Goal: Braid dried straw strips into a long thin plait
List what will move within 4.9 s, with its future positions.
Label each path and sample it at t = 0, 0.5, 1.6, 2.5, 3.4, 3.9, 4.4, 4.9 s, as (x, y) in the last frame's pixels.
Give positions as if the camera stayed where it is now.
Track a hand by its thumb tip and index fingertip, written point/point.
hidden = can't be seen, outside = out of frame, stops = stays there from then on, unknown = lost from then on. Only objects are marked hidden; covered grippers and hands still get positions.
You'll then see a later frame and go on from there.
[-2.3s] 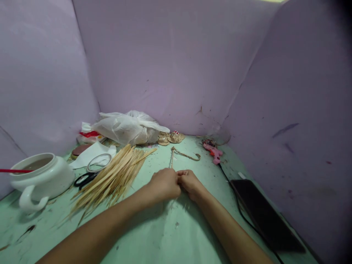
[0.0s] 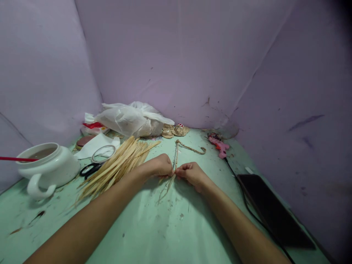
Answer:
left hand: (171, 175)/(170, 177) (184, 185)/(183, 184) (174, 174)/(172, 175) (175, 168)/(176, 169) (173, 175)/(174, 173) (176, 175)/(175, 177) (169, 174)/(169, 177) (141, 135)/(140, 135)
right hand: (176, 172)/(177, 176) (180, 176)/(177, 173) (181, 174)/(177, 176) (177, 171)/(176, 175) (174, 183)/(174, 183) (176, 172)/(175, 176) (176, 173)/(179, 177) (176, 173)/(176, 177)

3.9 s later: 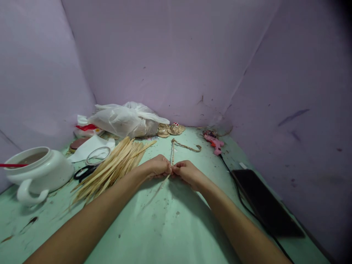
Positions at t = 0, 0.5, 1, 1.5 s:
left hand: (171, 174)/(170, 176) (165, 173)/(164, 176) (135, 135)/(135, 136) (140, 151)/(139, 152)

